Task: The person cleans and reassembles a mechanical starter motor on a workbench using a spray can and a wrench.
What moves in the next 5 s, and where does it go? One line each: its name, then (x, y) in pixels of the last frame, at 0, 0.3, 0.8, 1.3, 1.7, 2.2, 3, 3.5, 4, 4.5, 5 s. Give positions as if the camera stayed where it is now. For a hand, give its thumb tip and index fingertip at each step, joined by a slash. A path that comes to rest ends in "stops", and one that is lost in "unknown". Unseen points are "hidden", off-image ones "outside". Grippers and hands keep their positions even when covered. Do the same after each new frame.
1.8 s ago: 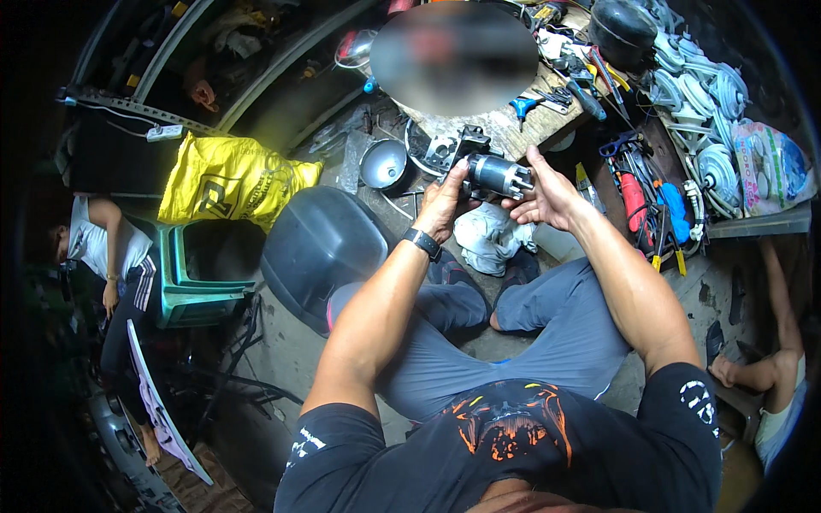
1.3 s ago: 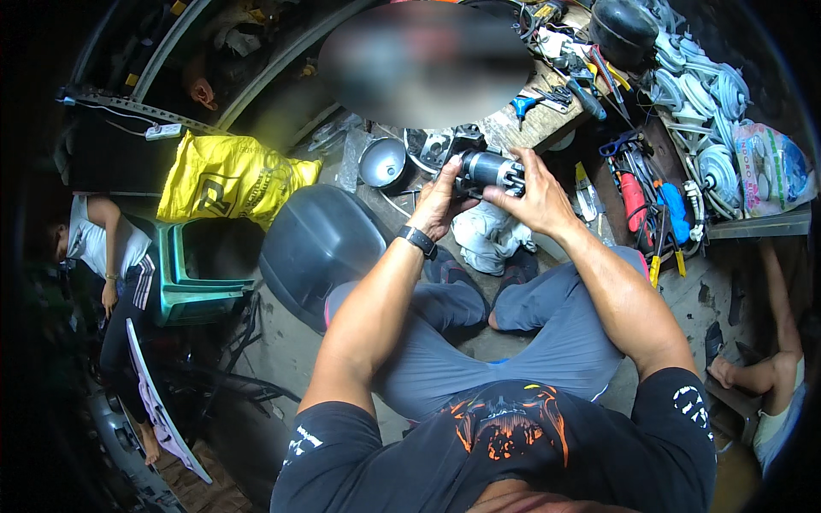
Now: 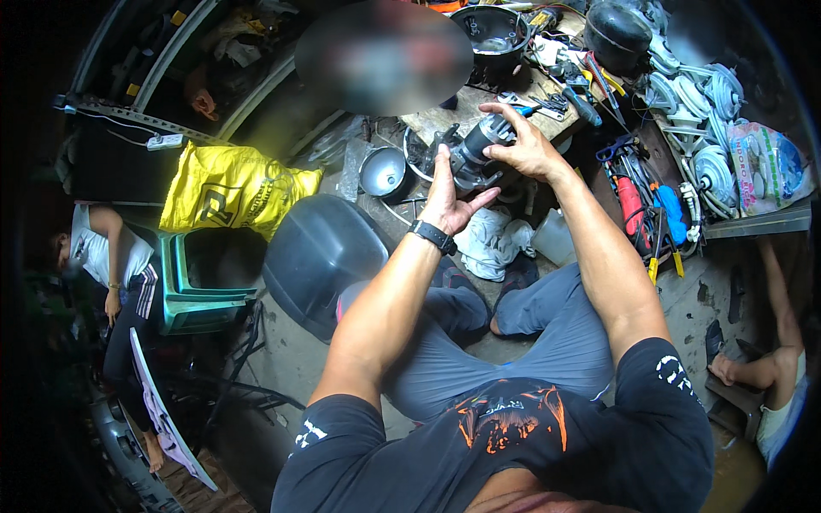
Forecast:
black and silver starter motor: (477, 147) (471, 139) (474, 139) (471, 125) (471, 125) (468, 130) (471, 135) (473, 136) (465, 144) (473, 140) (463, 131)
left hand: (440, 144)/(470, 152) (435, 138)/(470, 147) (440, 129)/(478, 152) (447, 121)/(475, 146) (447, 121)/(473, 145) (445, 134)/(468, 154) (484, 183)/(440, 133) (489, 183)/(437, 136) (480, 189)/(431, 143) (485, 185)/(436, 134) (483, 168)/(434, 144)
right hand: (478, 149)/(488, 109) (477, 132)/(487, 104) (462, 112)/(499, 99) (457, 95)/(501, 94) (471, 93)/(475, 87) (474, 103)/(481, 90) (483, 122)/(478, 93) (475, 122)/(482, 97) (461, 126)/(496, 104) (467, 125)/(490, 90) (471, 127)/(469, 91)

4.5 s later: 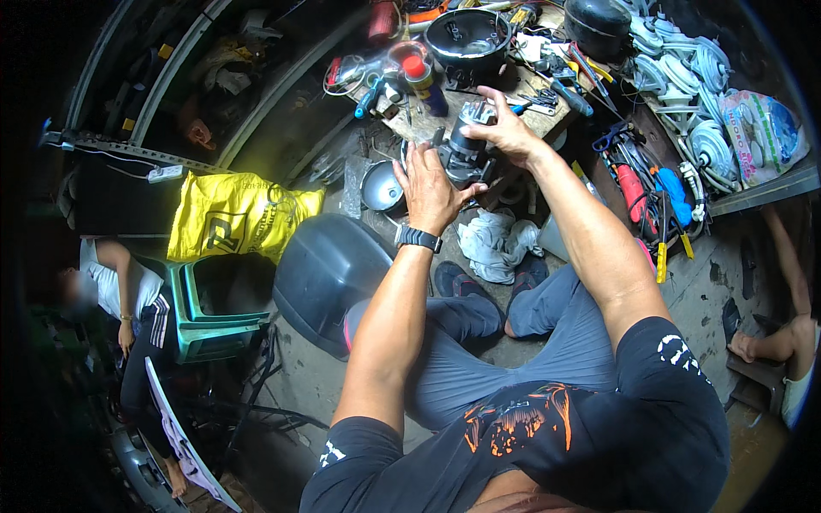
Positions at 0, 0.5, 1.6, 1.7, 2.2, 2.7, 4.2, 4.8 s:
black and silver starter motor: (466, 145) (455, 137) (461, 149) (461, 148) (460, 152) (452, 149) (475, 167) (477, 168)
left hand: (483, 188)/(428, 143) (478, 171)/(428, 153) (469, 174)/(441, 157) (475, 171)/(437, 154) (462, 176)/(422, 161) (443, 169)/(431, 161) (421, 160)/(471, 154) (422, 161)/(471, 155)
right hand: (458, 131)/(477, 94) (462, 132)/(456, 97) (448, 126)/(465, 108) (446, 120)/(469, 106) (444, 109)/(453, 110) (451, 112)/(444, 100) (464, 114)/(461, 137) (476, 109)/(460, 131)

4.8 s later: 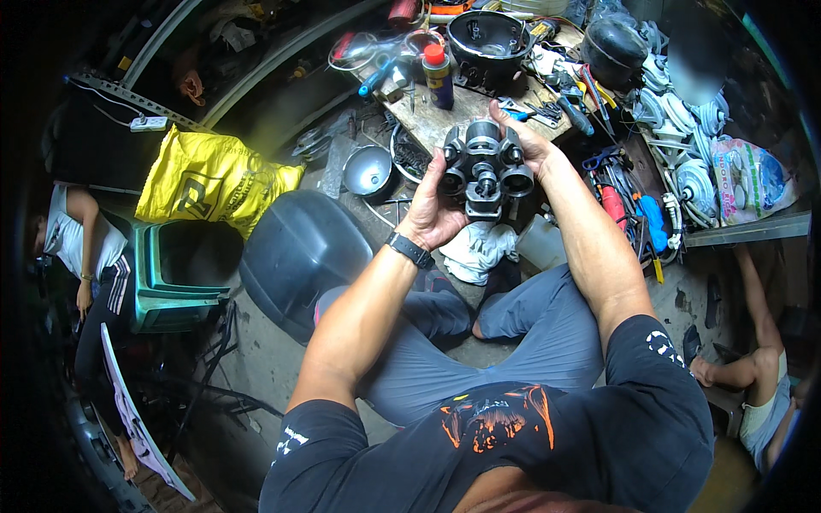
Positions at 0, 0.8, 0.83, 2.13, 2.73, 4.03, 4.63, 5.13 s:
black and silver starter motor: (482, 164) (484, 160) (486, 159) (486, 164) (487, 156) (494, 158) (468, 136) (473, 142)
left hand: (434, 146)/(480, 151) (438, 147)/(480, 148) (440, 147)/(481, 149) (492, 206)/(462, 155) (492, 204)/(459, 152) (492, 202)/(468, 147) (452, 160)/(456, 127) (450, 164)/(477, 134)
right hand: (491, 107)/(468, 126) (494, 103)/(473, 129) (496, 104)/(474, 124) (486, 146)/(505, 116) (488, 129)/(507, 116) (515, 132)/(516, 127) (493, 149)/(492, 113) (469, 261)/(480, 247)

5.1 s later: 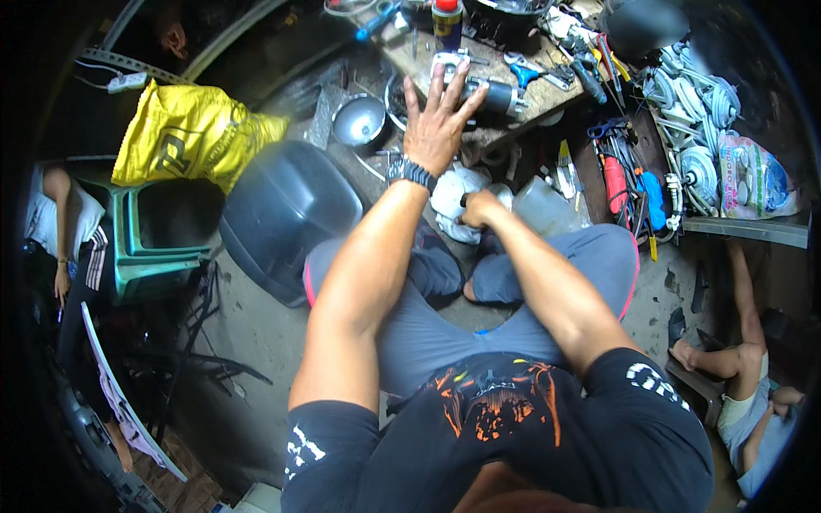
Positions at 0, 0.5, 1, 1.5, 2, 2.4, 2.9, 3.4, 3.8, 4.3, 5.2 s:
white cloth rag: (458, 203) (460, 211) (433, 160) (438, 56) (442, 60) (419, 95) (450, 142) (413, 142) (413, 175) stops
left hand: (454, 116)/(486, 86) (428, 140)/(403, 137) (428, 144)/(421, 145) (443, 50)/(425, 47) (442, 59)/(431, 62) (391, 76)/(391, 74) (441, 92)/(443, 75) (383, 123)/(362, 119) (461, 85)/(449, 102) (459, 83)/(446, 103) (455, 76)/(443, 97)
right hand: (464, 220)/(475, 205) (456, 184)/(462, 176) (440, 173)/(442, 150) (427, 158)/(435, 128) (456, 183)/(455, 157) (460, 192)/(459, 165) (461, 191)/(459, 162) (469, 186)/(467, 159) (496, 127)/(503, 80) (506, 98)/(516, 97) (528, 107)/(515, 128)

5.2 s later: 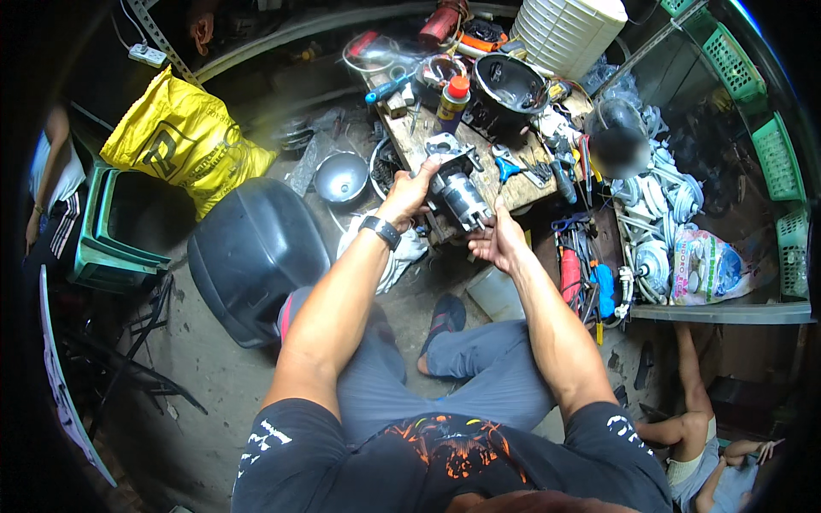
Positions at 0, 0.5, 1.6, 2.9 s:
black and silver starter motor: (458, 190) (460, 198) (461, 210) (469, 213)
left hand: (441, 162)/(424, 177) (438, 177)/(422, 191) (449, 189)/(419, 193) (454, 190)/(433, 195)
right hand: (499, 199)/(483, 216) (458, 237)/(482, 206) (451, 244)/(489, 222) (482, 237)/(493, 227)

